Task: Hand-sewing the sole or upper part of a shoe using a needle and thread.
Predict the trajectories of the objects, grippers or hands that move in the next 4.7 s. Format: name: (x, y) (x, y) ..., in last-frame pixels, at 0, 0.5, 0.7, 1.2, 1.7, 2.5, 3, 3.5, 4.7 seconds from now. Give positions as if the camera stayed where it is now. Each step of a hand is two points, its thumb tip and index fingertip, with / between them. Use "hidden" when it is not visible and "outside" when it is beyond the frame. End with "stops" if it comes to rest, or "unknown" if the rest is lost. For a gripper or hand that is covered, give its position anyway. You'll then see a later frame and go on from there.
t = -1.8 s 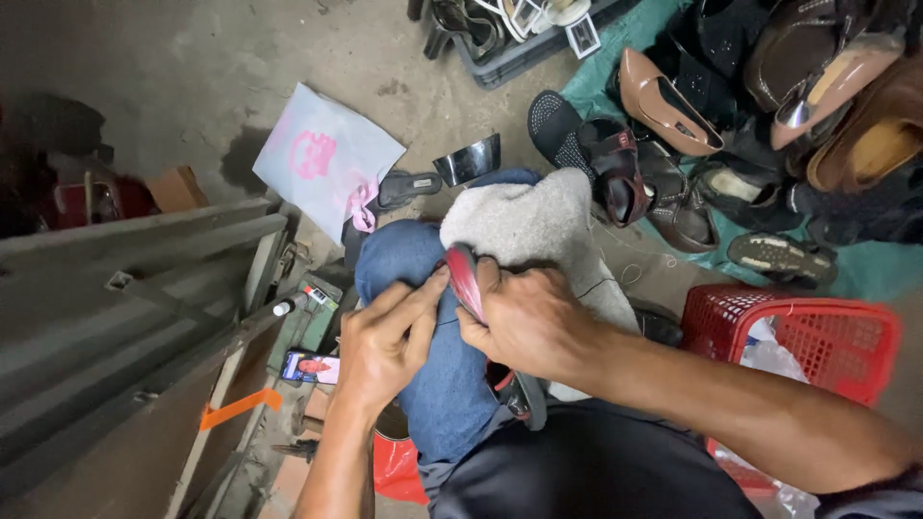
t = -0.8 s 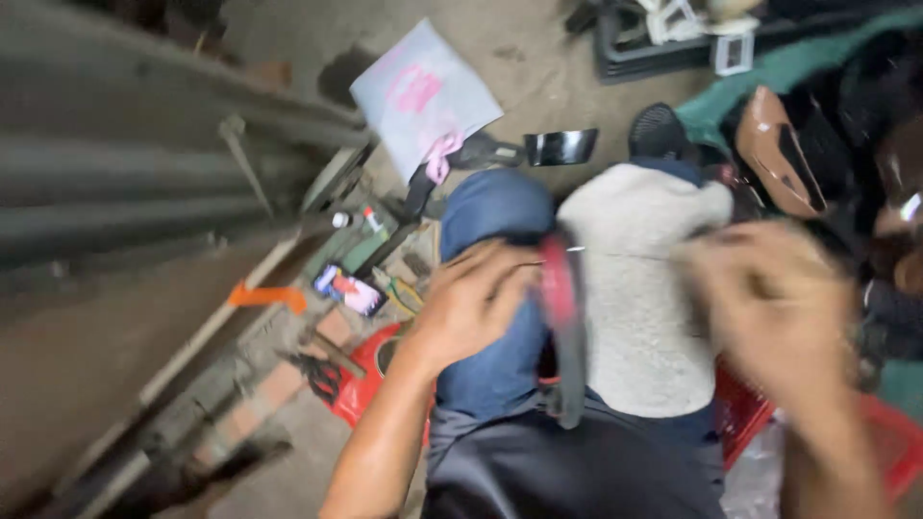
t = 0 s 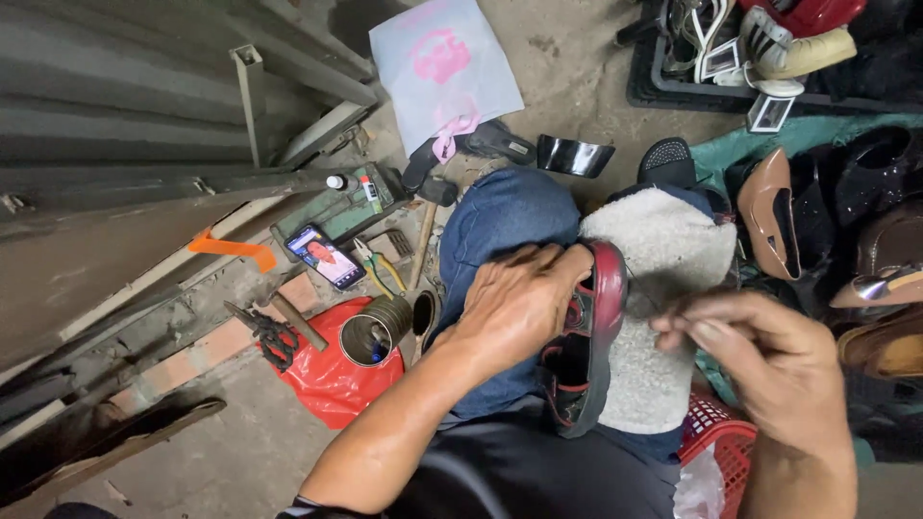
metal sewing awl: hidden hidden hidden (580, 266) (548, 272) (533, 295) (523, 295) (555, 273) (568, 296)
black sewing thread: (643, 300) hidden hidden hidden hidden (664, 268) (664, 276) hidden hidden
left hand: (547, 279)/(569, 283) (555, 276)/(576, 277) (555, 275)/(574, 278) (586, 290)/(570, 261) (583, 287)/(516, 248) (562, 333)/(524, 296) (553, 313)/(528, 291) (571, 270)/(577, 235) (565, 278)/(563, 269)
right hand: (699, 331)/(677, 320) (641, 294)/(631, 245) (646, 303)/(633, 240) (686, 308)/(623, 253) (646, 290)/(608, 251) (708, 305)/(683, 322) (788, 287)/(766, 306) (594, 309)/(630, 270) (608, 301)/(634, 262)

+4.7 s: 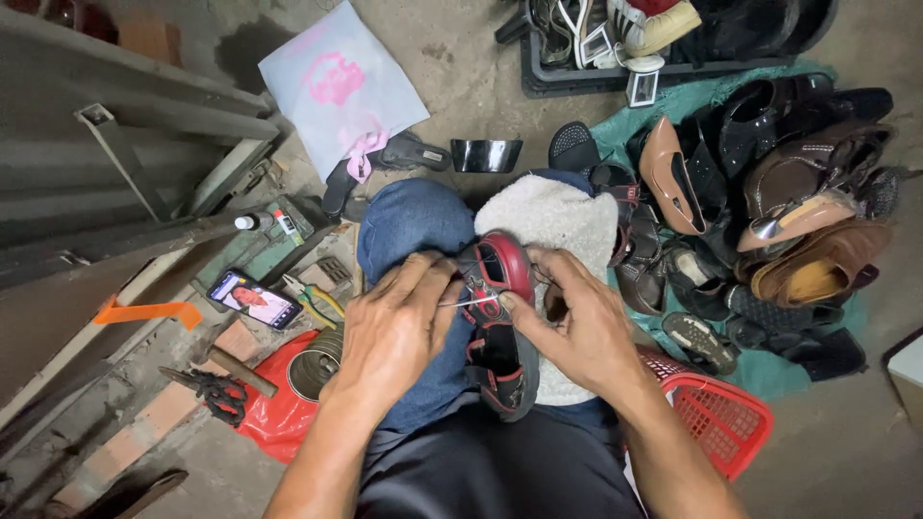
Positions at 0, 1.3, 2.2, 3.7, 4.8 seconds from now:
metal sewing awl: (466, 301) (472, 289) hidden (490, 287) (479, 270)
left hand: (459, 285)/(457, 276) (466, 276)/(470, 266) (493, 289)/(490, 313) (465, 291)/(477, 221) (471, 262)/(470, 239)

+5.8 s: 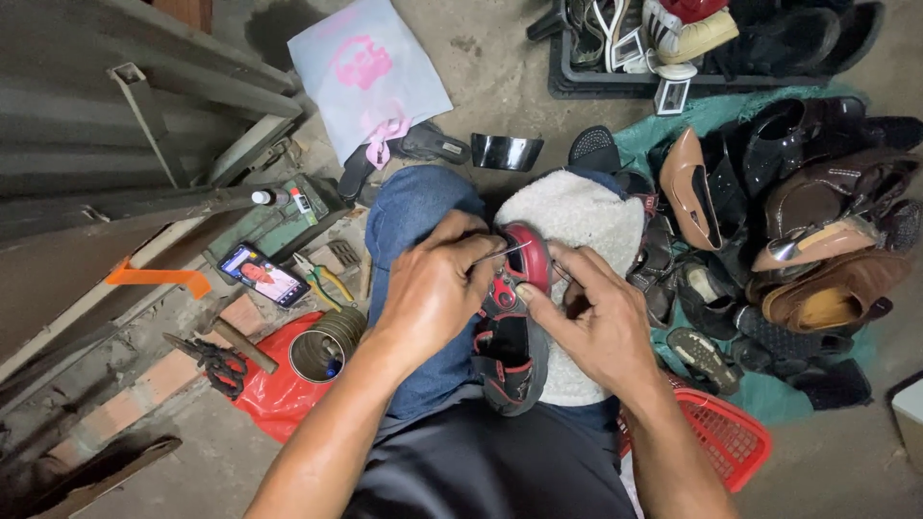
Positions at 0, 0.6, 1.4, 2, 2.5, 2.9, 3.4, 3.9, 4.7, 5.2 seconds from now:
metal sewing awl: (500, 254) (353, 347) (464, 319) (468, 327) (468, 314) (471, 315) (463, 316) (468, 315) (474, 317) (477, 318)
black sewing thread: hidden hidden (554, 258) (576, 276) (588, 293) (585, 278) (543, 269) (376, 311) stops
left hand: (494, 258)/(504, 255) (381, 345)/(396, 333) (466, 297)/(479, 278) (472, 299)/(484, 280) (481, 305)/(496, 291) (480, 305)/(494, 289) (471, 302)/(485, 288) (469, 301)/(485, 282) (485, 301)/(499, 281) (489, 304)/(498, 283)
right hand: (523, 296)/(544, 253) (524, 291)/(546, 252) (568, 274)/(574, 284) (615, 302)/(620, 321) (631, 322)/(633, 342) (666, 286)/(692, 276) (578, 305)/(577, 330) (551, 292)/(541, 275) (561, 302)/(555, 283) (539, 317)/(561, 297)

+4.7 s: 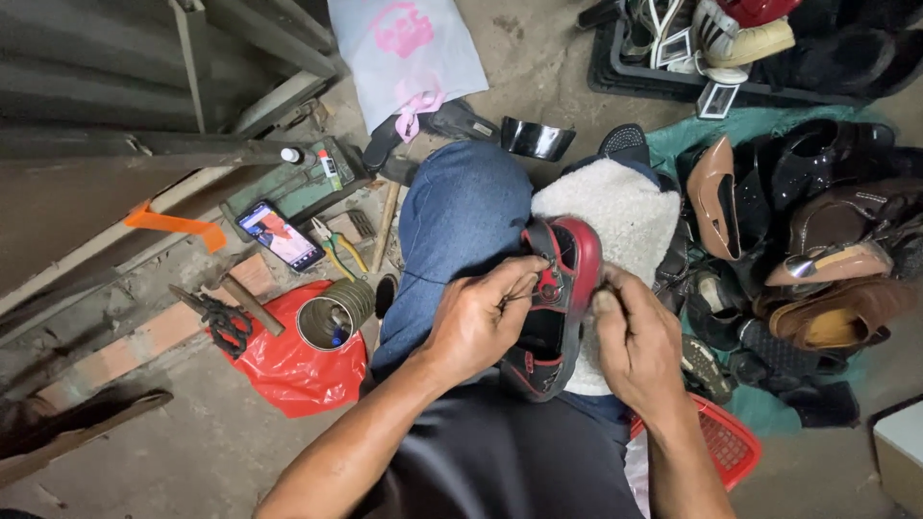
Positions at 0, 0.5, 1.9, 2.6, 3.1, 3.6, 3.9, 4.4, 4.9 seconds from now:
red and black child's sandal: (551, 307) (550, 310) (564, 311) (548, 312) (514, 337) (514, 348) (530, 353) (589, 363) (677, 375)
metal sewing awl: (519, 296) (520, 297) (558, 348) (527, 332) hidden hidden hidden hidden hidden
black sewing thread: (421, 278) (423, 278) (439, 288) (439, 288) (439, 288) (439, 288) (439, 288) (439, 288) hidden
left hand: (531, 281)/(548, 263) (534, 285)/(545, 265) (568, 335)/(560, 320) (571, 365)/(520, 304) (505, 372)/(513, 343) (502, 376)/(517, 339) (520, 324)/(517, 346) (598, 349)/(572, 361) (588, 348)/(593, 337)
right hand: (606, 290)/(599, 272) (576, 305)/(600, 287) (595, 317)/(600, 278) (587, 343)/(589, 295) (524, 376)/(520, 327) (532, 384)/(525, 335) (590, 385)/(565, 344) (590, 401)/(605, 383) (620, 405)/(698, 314)

